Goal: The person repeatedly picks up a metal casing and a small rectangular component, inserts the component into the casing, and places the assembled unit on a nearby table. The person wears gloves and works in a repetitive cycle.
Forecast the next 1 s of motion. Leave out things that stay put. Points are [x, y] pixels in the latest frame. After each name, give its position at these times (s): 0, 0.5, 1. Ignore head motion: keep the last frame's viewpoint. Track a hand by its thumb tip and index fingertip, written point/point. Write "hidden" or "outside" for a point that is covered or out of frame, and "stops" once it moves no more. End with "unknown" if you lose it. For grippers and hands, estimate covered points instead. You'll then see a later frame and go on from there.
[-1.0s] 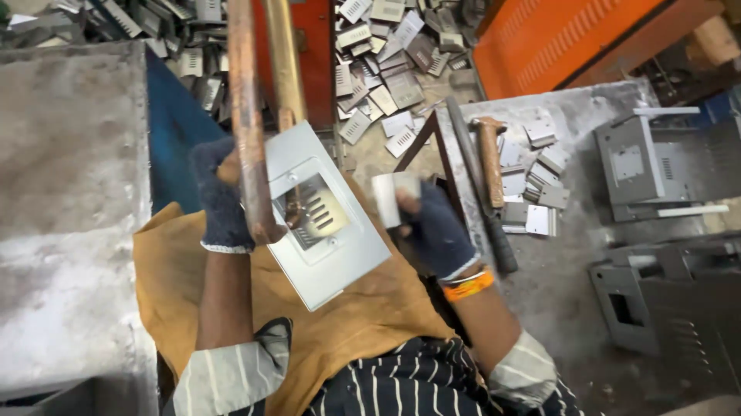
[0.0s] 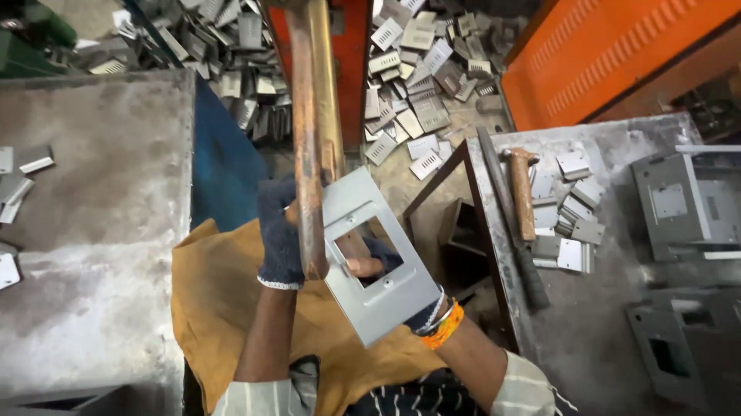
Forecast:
grey metal casing with rectangular opening: [370, 254] [374, 260] [375, 270]
small rectangular metal bracket: [351, 247] [353, 251] [354, 262]
right hand: [360, 231]/[346, 218] [360, 252]/[346, 236] [350, 276]/[334, 250]

